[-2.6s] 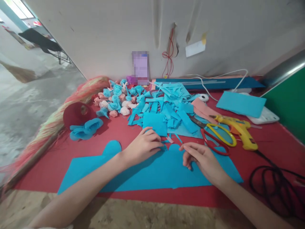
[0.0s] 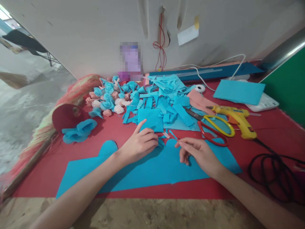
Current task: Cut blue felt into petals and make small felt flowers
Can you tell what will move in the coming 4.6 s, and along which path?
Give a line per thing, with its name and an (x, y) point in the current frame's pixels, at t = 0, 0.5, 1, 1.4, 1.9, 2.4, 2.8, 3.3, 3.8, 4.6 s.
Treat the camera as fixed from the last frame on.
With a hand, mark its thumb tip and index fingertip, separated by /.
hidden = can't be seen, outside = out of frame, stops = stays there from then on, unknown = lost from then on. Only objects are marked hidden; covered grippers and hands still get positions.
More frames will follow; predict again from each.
small folded blue felt petal: (161, 143) (158, 144) (176, 144) (191, 141) (196, 127) (189, 124) (185, 123) (188, 125) (187, 124) (185, 123)
left hand: (156, 144)/(158, 145) (154, 140)/(154, 142) (163, 136)/(176, 129) (179, 134)/(190, 117) (200, 140)/(219, 146) unknown
right hand: (179, 142)/(176, 148) (178, 142)/(176, 148) (199, 153)/(185, 159) unknown

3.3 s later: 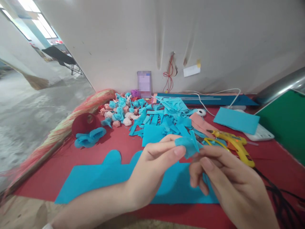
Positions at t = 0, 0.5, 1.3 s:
left hand: (185, 147)/(185, 170) (181, 143)/(175, 166) (185, 148)/(183, 162)
right hand: (200, 157)/(194, 162) (195, 160)/(191, 167) (194, 161)/(187, 166)

